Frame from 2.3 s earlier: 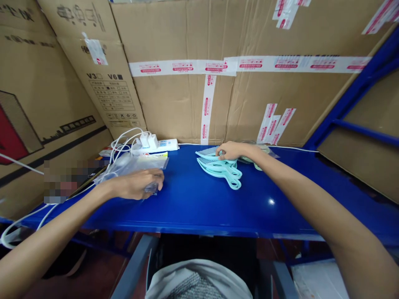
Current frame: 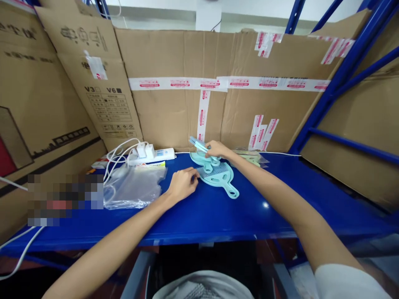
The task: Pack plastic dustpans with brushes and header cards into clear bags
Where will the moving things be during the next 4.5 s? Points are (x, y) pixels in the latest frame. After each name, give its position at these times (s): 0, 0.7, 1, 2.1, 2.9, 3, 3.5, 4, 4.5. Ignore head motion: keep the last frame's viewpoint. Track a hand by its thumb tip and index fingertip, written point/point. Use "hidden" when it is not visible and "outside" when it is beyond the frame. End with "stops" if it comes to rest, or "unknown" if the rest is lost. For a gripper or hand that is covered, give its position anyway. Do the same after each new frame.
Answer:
stack of light blue brushes: (203, 150) (214, 172) (226, 172) (238, 143) (223, 158) (224, 161) (217, 157) (219, 153) (220, 155)
stack of mint blue dustpans: (199, 159) (199, 159) (199, 159) (214, 157) (199, 159) (197, 159) (189, 155) stops
left hand: (193, 179)/(198, 179) (191, 174)/(194, 173) (189, 173)/(193, 172) (211, 169)/(215, 165) (194, 176)/(197, 173) (194, 177)/(198, 175) (189, 168)/(192, 163) (194, 170)/(195, 164) (195, 170)/(194, 163)
right hand: (205, 158)/(205, 154) (221, 192)/(216, 179) (237, 176)/(240, 175) (236, 156)/(236, 153) (224, 171)/(225, 168) (225, 172)/(225, 168) (214, 166)/(215, 163) (215, 163)/(215, 157) (216, 161)/(217, 154)

